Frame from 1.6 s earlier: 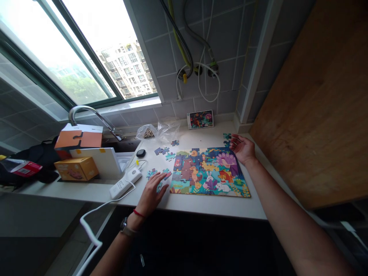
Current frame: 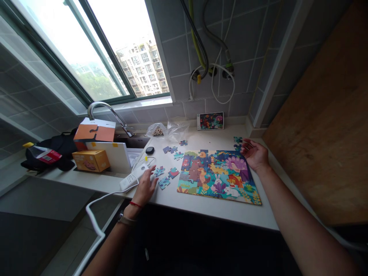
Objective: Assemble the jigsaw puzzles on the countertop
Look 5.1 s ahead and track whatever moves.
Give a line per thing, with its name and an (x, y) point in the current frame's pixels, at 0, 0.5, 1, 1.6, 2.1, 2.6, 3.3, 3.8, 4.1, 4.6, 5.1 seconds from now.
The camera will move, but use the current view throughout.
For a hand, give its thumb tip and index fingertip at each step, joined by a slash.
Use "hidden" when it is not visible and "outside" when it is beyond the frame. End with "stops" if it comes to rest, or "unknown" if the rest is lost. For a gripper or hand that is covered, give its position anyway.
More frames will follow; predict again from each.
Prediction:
blue leaf-patterned puzzle piece: (159, 172) (160, 171) (170, 163) (186, 170) (189, 183) stops
left hand: (157, 177)/(156, 165) (159, 174)/(159, 163) (170, 164)/(168, 166) (185, 174)/(185, 170) (188, 180)/(190, 178) (189, 181)/(194, 179) (194, 192)/(196, 188) (194, 193)/(197, 188) (193, 193)/(196, 186) (190, 192)/(190, 174) (192, 194)/(196, 185)

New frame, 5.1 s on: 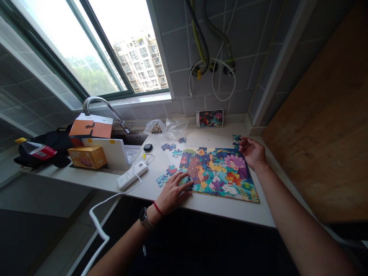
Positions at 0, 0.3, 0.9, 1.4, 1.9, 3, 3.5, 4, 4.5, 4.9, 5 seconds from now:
light blue corner puzzle piece: (162, 181) (162, 181) (162, 181) (162, 181) (162, 181) (162, 181) (162, 181) (162, 181) (173, 182) (179, 185) (180, 187)
left hand: (191, 191)/(194, 183) (189, 192)/(193, 183) (190, 199)/(194, 183) (189, 195)/(194, 183) (212, 195)/(214, 180) (213, 194)/(215, 179) (170, 182)/(167, 167) (166, 186)/(166, 173) (174, 177)/(176, 176) (179, 180)/(183, 179) (178, 181)/(182, 180)
right hand: (247, 140)/(244, 138) (247, 140)/(244, 138) (233, 143)/(235, 144) (230, 147)/(230, 147) (239, 142)/(237, 142) (236, 145)/(235, 145) (235, 145)/(234, 145) stops

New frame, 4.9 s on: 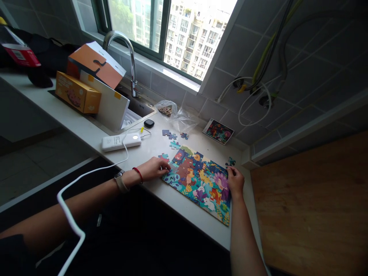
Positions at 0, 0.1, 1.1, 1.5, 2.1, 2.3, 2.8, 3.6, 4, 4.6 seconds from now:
red and teal puzzle piece: (164, 158) (164, 158) (164, 158) (164, 158) (164, 158) (164, 157) (165, 158) (172, 166) stops
left hand: (168, 171)/(171, 172) (166, 172)/(169, 172) (169, 182)/(171, 180) (169, 182)/(170, 180) (160, 161)/(163, 151) (161, 162)/(164, 152) (162, 160)/(170, 151) (175, 160)/(175, 160) (178, 158)/(176, 160) (173, 172)/(177, 163)

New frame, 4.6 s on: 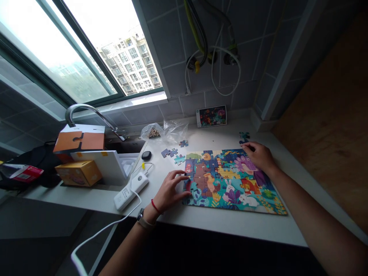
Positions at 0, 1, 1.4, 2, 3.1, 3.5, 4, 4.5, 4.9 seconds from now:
dark blue puzzle piece: (243, 142) (243, 142) (243, 142) (243, 142) (243, 142) (243, 142) (249, 142) (229, 150) (229, 148)
left hand: (190, 190)/(189, 177) (188, 193)/(193, 186) (176, 181)/(180, 177) (193, 207)/(182, 170) (186, 174)/(189, 164) (207, 161)/(210, 162) (210, 169)/(214, 171) stops
right hand: (243, 146)/(240, 147) (243, 146)/(240, 147) (243, 146)/(240, 147) (245, 145)/(242, 146) (261, 139)/(256, 139) (244, 146)/(248, 143) (246, 144)/(253, 140) (232, 145)/(231, 143) (231, 144)/(232, 140)

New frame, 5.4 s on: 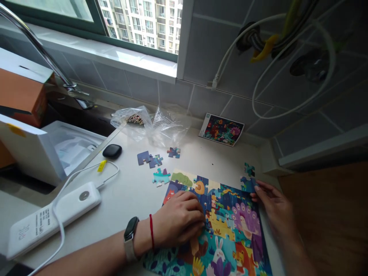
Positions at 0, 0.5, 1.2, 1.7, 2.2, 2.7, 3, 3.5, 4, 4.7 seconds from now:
dark blue puzzle piece: (248, 185) (252, 185) (258, 186) (263, 187) (261, 185) (260, 186) (260, 186) (259, 185) stops
purple puzzle piece with orange marks: (174, 153) (174, 153) (174, 153) (174, 153) (174, 153) (174, 153) (174, 153) (174, 153) (177, 161) (207, 211)
left hand: (205, 226)/(206, 224) (191, 192)/(194, 191) (179, 167)/(180, 163) (174, 164)/(176, 164) (171, 163)/(174, 160) (145, 158)/(147, 146) (145, 159)/(147, 147) (174, 167)/(178, 156) (175, 164)/(180, 159) (205, 212)/(211, 207)

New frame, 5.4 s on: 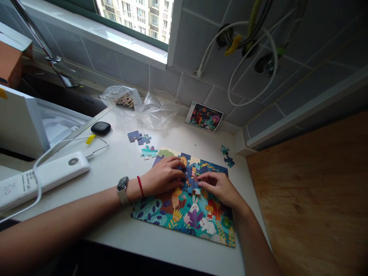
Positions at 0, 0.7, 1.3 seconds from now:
left hand: (183, 183)/(186, 179) (183, 188)/(188, 184) (184, 196)/(194, 180)
right hand: (197, 183)/(195, 180) (200, 175)/(199, 177) (199, 183)/(191, 180)

